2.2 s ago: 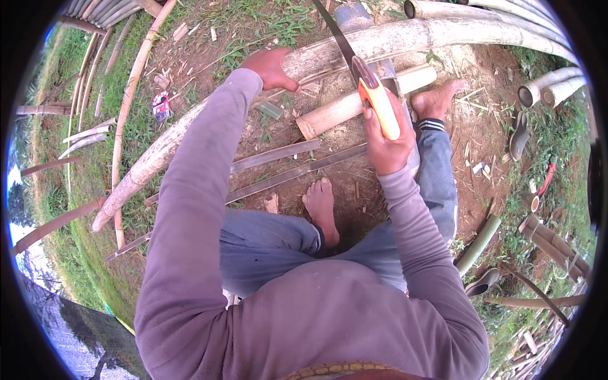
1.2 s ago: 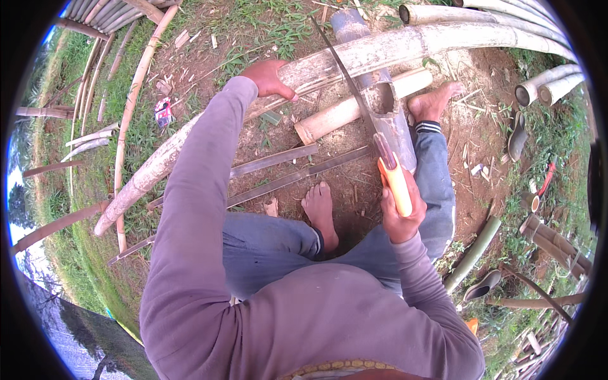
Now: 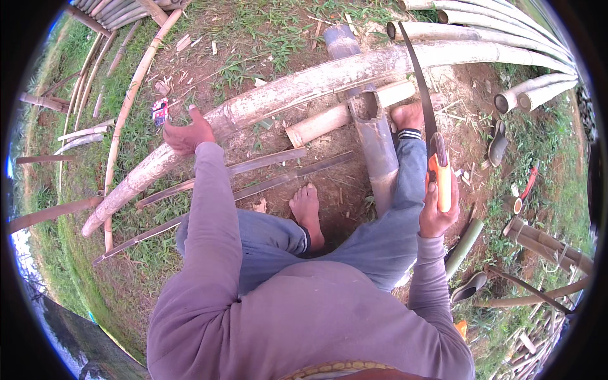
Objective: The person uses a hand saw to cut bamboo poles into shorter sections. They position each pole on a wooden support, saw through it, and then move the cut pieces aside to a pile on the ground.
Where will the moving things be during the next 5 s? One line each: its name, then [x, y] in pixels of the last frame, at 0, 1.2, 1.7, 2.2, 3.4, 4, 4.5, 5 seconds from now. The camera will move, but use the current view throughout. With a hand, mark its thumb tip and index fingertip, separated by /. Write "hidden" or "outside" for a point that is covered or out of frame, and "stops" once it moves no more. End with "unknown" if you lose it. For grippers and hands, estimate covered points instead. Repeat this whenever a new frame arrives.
hand saw with orange handle: [432, 133] [448, 190] stops
mottled thick bamboo section: [223, 120] [231, 135] [182, 191] [151, 239] [238, 161] hidden [149, 314] [178, 376]
long pale yellowish bamboo pole: [480, 52] [503, 59] [495, 78] [483, 80] [456, 90] stops
left hand: [193, 106]/[166, 119] [140, 172]/[154, 168] [112, 216]/[119, 204] [103, 249]/[107, 234] unknown
right hand: [433, 184]/[451, 169] [269, 119]/[258, 96] [284, 147]/[267, 112] [287, 153]/[274, 118] [284, 150]/[289, 90] [336, 183]/[341, 130] [320, 36]/[335, 25] [166, 147]/[170, 121]

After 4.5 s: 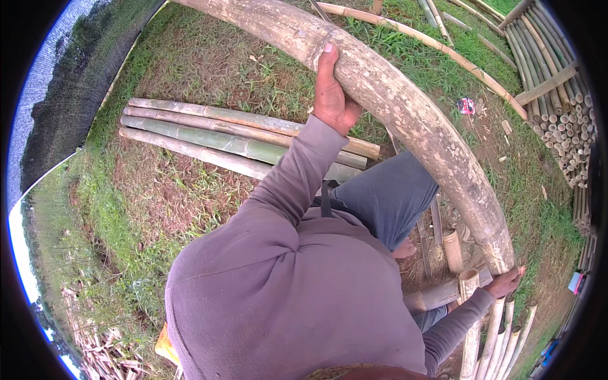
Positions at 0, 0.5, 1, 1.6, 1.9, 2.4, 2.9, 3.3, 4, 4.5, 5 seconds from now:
mottled thick bamboo section: [399, 106] [253, 92] [242, 83] [270, 80] [302, 102] [278, 97] stops
long pale yellowish bamboo pole: [471, 337] [471, 337] [471, 337] [471, 337] [471, 337] [471, 337] [478, 365] [490, 353] [492, 282] [474, 219] [479, 259]
left hand: [326, 43]/[350, 41] [218, 85]/[232, 84] [221, 81]/[219, 86] [312, 109]/[303, 86] [307, 121]/[303, 96] [354, 108]/[361, 89] [457, 297]/[482, 295] [469, 254]/[491, 252] [433, 116]/[428, 95] [455, 122]/[443, 131] [464, 159]/[447, 162]
right hand: [519, 267]/[518, 271] [476, 143]/[485, 144] [428, 121]/[435, 121] [478, 223]/[493, 221] [417, 297]/[421, 302] [402, 279]/[404, 283] [402, 269]/[402, 270] [419, 282]/[416, 281] [494, 278]/[492, 259] [447, 200]/[454, 191] [474, 288]/[461, 287]

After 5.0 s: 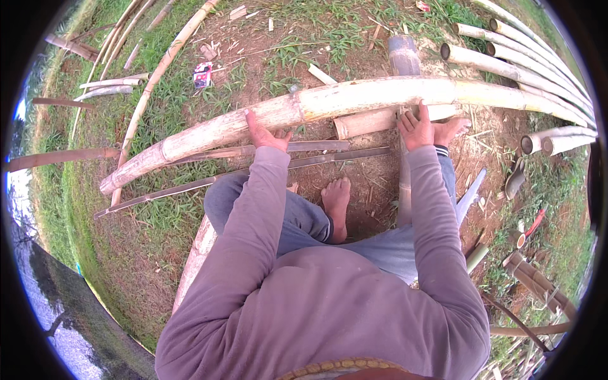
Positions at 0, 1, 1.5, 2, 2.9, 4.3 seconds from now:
long pale yellowish bamboo pole: [380, 93] [430, 89] stops
long thin bamboo strip: [249, 171] [248, 174] [226, 181] [294, 125] [206, 119] [167, 133]
left hand: [244, 109]/[255, 117] [251, 125]/[240, 117] [195, 190]/[197, 196] [292, 143]/[300, 111] [208, 128]/[207, 108] [222, 141]/[195, 117]
right hand: [421, 101]/[418, 109] [343, 168]/[346, 147] [349, 162]/[349, 155] [375, 125]/[373, 110] [410, 126]/[402, 109] [264, 107]/[263, 101]

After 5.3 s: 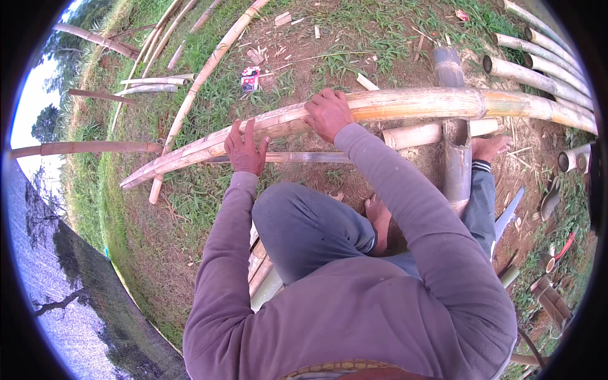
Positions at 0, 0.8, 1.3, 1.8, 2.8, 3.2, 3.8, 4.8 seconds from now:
hand saw with orange handle: [506, 217] [506, 217] [506, 217] [497, 236] [504, 164] [498, 170] [495, 152] [481, 137]
long pale yellowish bamboo pole: [399, 103] [399, 103] [399, 103] [399, 103] [399, 103] [399, 103] [399, 103] [442, 90]
long thin bamboo strip: [275, 123] [313, 116] [347, 108] [343, 105] [347, 104] [342, 108] [336, 111] [342, 179]
left hand: [265, 140]/[253, 122] [309, 125]/[308, 111] [376, 109]/[384, 95] [390, 106]/[393, 91] [401, 102]/[406, 87] [399, 103]/[406, 89] [400, 106]/[406, 91] [385, 113]/[386, 82]
right hand: [305, 120]/[310, 113] [361, 118]/[363, 109] [398, 109]/[400, 95] [473, 259]/[468, 254] [473, 195]/[486, 185] [472, 198]/[486, 184] [473, 179]/[484, 168] [471, 172]/[484, 158]

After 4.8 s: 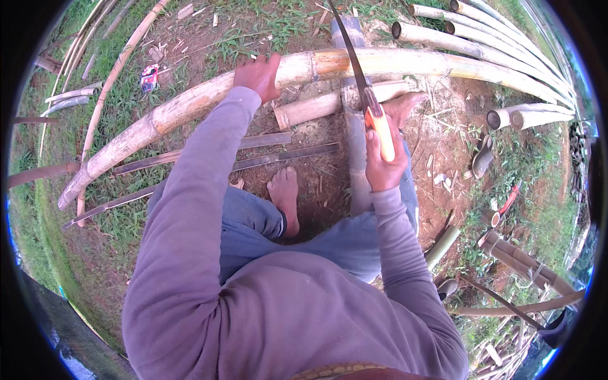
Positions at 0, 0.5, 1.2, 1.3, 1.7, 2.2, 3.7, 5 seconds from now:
hand saw with orange handle: [365, 90] [365, 104] [352, 52] [365, 115] [355, 49] [355, 51] [362, 103] [378, 154]
long pale yellowish bamboo pole: [347, 63] [339, 62] [340, 60] [336, 59] [342, 60] [342, 61] [337, 61] [330, 62]
right hand: [371, 134]/[385, 117] [375, 149]/[387, 134] [364, 89]/[375, 75] [372, 161]/[384, 144] [366, 77]/[376, 65] [365, 82]/[377, 69] [372, 141]/[383, 128] [393, 202]/[395, 193]

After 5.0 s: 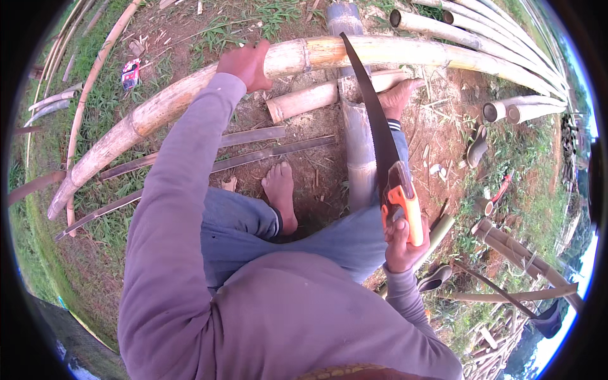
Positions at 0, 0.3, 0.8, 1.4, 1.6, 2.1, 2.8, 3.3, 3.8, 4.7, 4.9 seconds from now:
hand saw with orange handle: [386, 152] [361, 52] [361, 46] [397, 166] [403, 151] [365, 75] [357, 48] [358, 45] [355, 43] [357, 67] [355, 70]
right hand: [400, 202]/[402, 193] [372, 93]/[375, 93] [366, 82]/[369, 86] [411, 227]/[414, 225] [413, 214]/[413, 208] [372, 115]/[377, 117] [366, 90]/[371, 93] [364, 88]/[369, 92] [362, 82]/[366, 84] [366, 106]/[371, 109] [362, 119]/[365, 120]

